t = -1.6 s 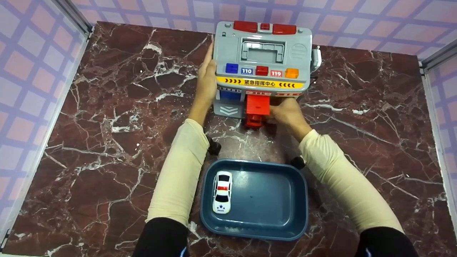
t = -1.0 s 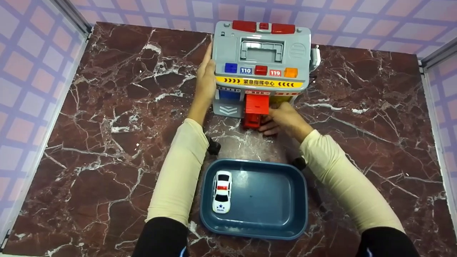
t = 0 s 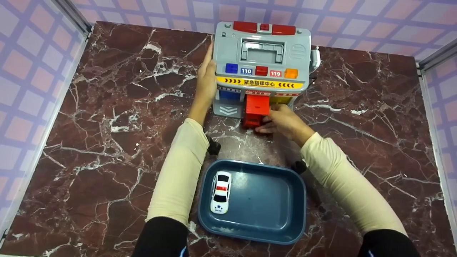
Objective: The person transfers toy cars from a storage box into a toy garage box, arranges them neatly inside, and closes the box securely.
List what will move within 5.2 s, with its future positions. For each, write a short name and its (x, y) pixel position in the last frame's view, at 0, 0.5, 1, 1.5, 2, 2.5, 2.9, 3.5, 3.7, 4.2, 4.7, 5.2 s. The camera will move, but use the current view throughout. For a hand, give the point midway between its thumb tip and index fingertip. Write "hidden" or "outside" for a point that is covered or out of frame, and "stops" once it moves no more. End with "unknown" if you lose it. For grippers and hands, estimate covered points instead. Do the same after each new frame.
right hand: (257, 108) (257, 111) (257, 114) (259, 111) (259, 111) (260, 107) (259, 106) (260, 103) (260, 101) stops

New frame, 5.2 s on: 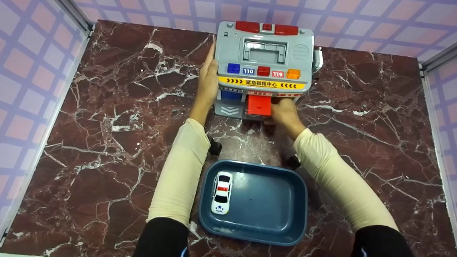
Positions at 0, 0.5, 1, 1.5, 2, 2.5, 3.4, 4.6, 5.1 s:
red toy garage door: (259, 106) (259, 106) (259, 106) (259, 106) (258, 106) (256, 105) (255, 101) stops
right hand: (263, 99) (264, 99) (263, 99) (272, 107) (258, 84) (253, 84) (257, 78) (260, 73) (260, 72)

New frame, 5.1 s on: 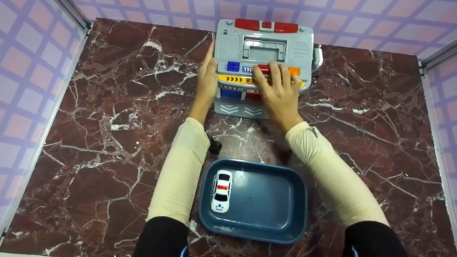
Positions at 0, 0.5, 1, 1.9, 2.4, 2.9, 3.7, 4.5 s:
right hand: (259, 71) (257, 78) (249, 97) (224, 165) (220, 175) (230, 116) (230, 79) (227, 133)

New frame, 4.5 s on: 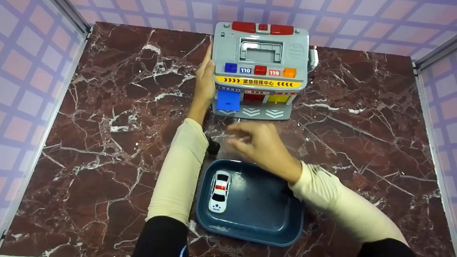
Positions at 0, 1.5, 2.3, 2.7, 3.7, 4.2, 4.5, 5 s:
white toy police car: (219, 191) (219, 191) (220, 193) (222, 197) (226, 194) (230, 178) (232, 169) (234, 154)
right hand: (225, 133) (225, 189) (221, 187) (219, 189) (220, 184) (224, 170) (228, 159) (229, 146)

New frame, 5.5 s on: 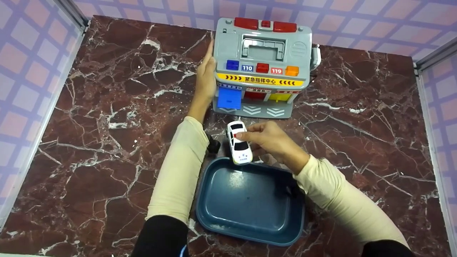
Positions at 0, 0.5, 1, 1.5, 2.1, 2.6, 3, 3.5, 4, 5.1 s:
white toy police car: (239, 142) (240, 134) (239, 128) (240, 124) (239, 119) (237, 117) (236, 117) (235, 117) (234, 117) (230, 115)
right hand: (235, 133) (236, 126) (236, 120) (235, 116) (235, 111) (235, 108) (235, 106) (232, 103) (232, 102) (232, 98)

